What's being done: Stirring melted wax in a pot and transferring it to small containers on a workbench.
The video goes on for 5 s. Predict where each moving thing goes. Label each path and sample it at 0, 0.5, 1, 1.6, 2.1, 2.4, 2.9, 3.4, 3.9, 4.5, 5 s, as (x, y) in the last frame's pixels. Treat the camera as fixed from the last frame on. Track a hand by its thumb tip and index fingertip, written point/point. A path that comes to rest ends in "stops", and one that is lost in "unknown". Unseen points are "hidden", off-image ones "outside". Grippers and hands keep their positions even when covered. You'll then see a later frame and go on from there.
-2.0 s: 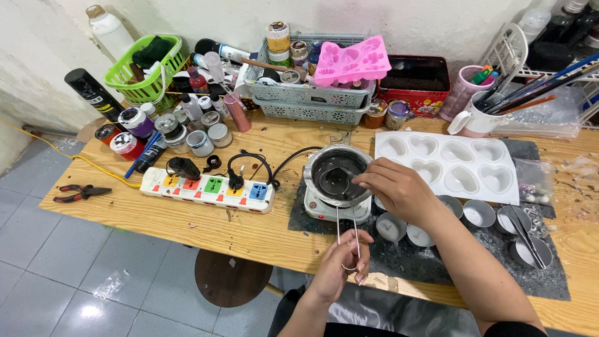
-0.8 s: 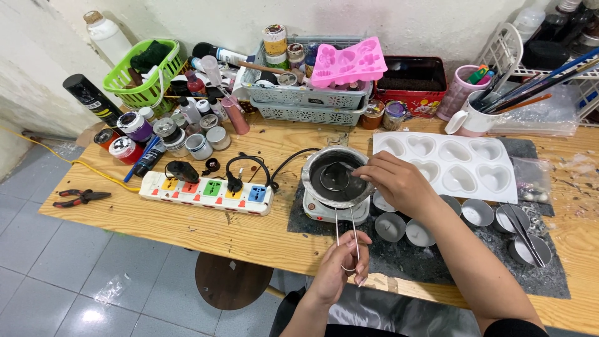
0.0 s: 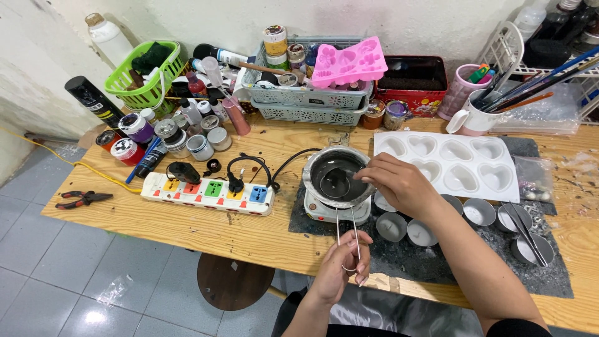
metal melting pot with wire handle: (338, 177) (338, 177) (338, 176) (336, 176) (341, 175) (341, 178) (345, 179) (346, 177) (344, 178) (351, 179) (347, 183)
metal spoon: (348, 174) (348, 169) (351, 171) (350, 175) (352, 175) (356, 180) (363, 175) (360, 172) (364, 178) (368, 176) (367, 174)
small round metal cup: (335, 183) (339, 176) (343, 180) (343, 184) (342, 181) (350, 187) (358, 183) (353, 178) (359, 187) (363, 185) (359, 182)
left hand: (353, 239)/(369, 243) (353, 239)/(369, 243) (353, 240)/(369, 243) (344, 235)/(367, 242) (344, 233)/(368, 242) (331, 228)/(365, 242) (353, 226)/(384, 238) (356, 225)/(386, 239) (337, 232)/(361, 242) (319, 220)/(307, 202) (310, 225)/(302, 202)
right hand: (366, 183)/(358, 176) (369, 184)/(357, 174) (370, 184)/(361, 176) (363, 188)/(360, 182) (361, 190)/(358, 183) (364, 195)/(362, 186) (372, 194)/(369, 186) (376, 194)/(365, 182) (380, 189)/(375, 180) (386, 187)/(377, 177) (388, 186)/(377, 175)

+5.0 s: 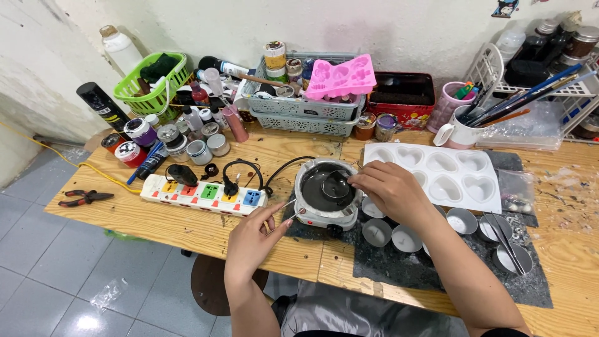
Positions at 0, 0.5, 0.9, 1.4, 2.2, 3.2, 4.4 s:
metal spoon: (343, 178) (338, 184) (343, 178) (347, 189) (340, 179) (337, 192) (339, 186)
small round metal cup: (336, 185) (332, 192) stops
right hand: (363, 190)/(352, 179) (354, 198)/(346, 190) (352, 180)/(353, 176) (361, 196)/(360, 194) (349, 179)/(349, 176) (348, 202)/(346, 196) (345, 196)/(348, 194)

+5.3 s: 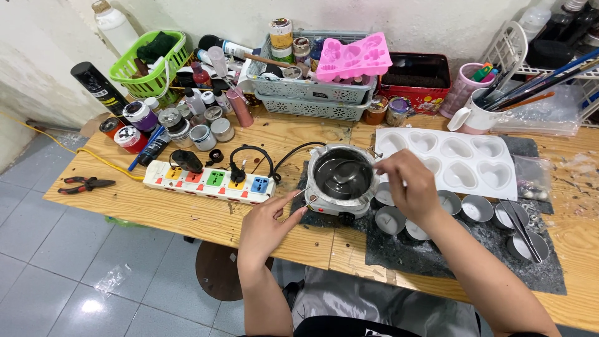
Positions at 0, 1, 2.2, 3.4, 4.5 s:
small round metal cup: (344, 175) (344, 184) (344, 174) (340, 187) (349, 187)
right hand: (384, 165)/(378, 166) (370, 182)/(371, 178) (369, 173)/(364, 168) (375, 178)/(372, 173) (380, 195)/(379, 191)

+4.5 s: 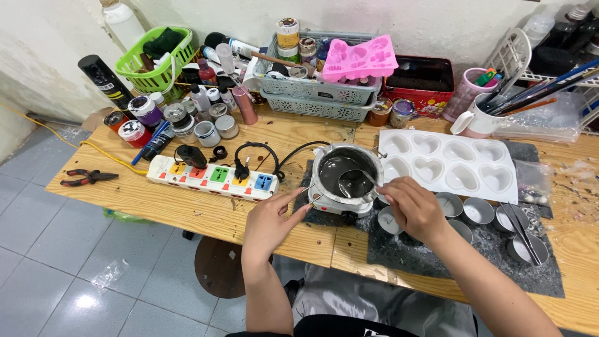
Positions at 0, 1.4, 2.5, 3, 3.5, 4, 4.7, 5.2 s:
metal spoon: (369, 178) (378, 169) (386, 168) stops
metal tweezers: (521, 234) (521, 234) (523, 216) (528, 207) (375, 163) (363, 167) (395, 187) (392, 189)
small round metal cup: (354, 183) (344, 173) (344, 173) (344, 173) (344, 173) (350, 178) (362, 179) (364, 180)
right hand: (384, 192)/(384, 188) (404, 186)/(405, 184) (509, 217)/(523, 209) (524, 212)/(530, 214) (373, 166)/(387, 163) (366, 168)/(378, 163) (391, 188)/(398, 188) (390, 189)/(394, 190)

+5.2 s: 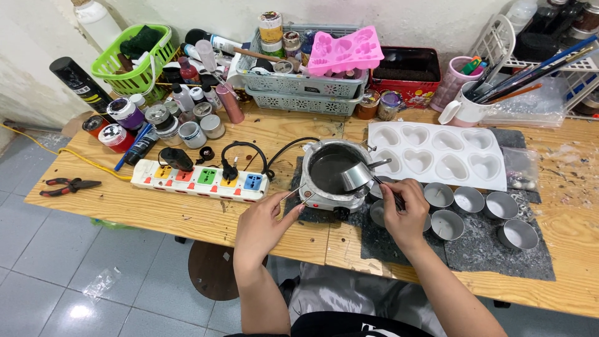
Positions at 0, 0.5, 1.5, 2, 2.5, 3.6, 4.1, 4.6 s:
metal tweezers: (384, 186) (385, 187) (385, 190) (384, 189) (384, 189) (374, 151) (377, 178) (392, 196)
small round metal cup: (356, 177) (357, 177) (357, 178) (357, 177) (357, 177) (352, 158) (349, 176) (356, 181)
right hand: (382, 185)/(386, 186) (381, 186)/(386, 187) (382, 189)/(385, 187) (382, 189)/(385, 187) (382, 189)/(386, 187) (375, 146)/(383, 144) (385, 184)/(388, 177) (397, 195)/(401, 191)

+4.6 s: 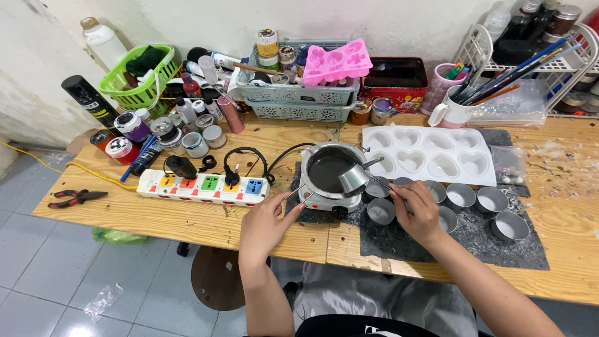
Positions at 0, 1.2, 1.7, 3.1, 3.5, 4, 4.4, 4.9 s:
metal tweezers: (386, 187) (380, 141) (429, 136) (468, 173) (438, 183) (451, 181) (447, 183) (428, 202)
small round metal cup: (353, 179) (356, 151) (404, 146) (472, 219) stops
right hand: (392, 190)/(394, 186) (386, 142)/(392, 140) (439, 138)/(442, 136) (465, 177)/(470, 172) (431, 182)/(437, 173) (440, 177)/(448, 169) (444, 185)/(449, 182) (426, 206)/(435, 202)

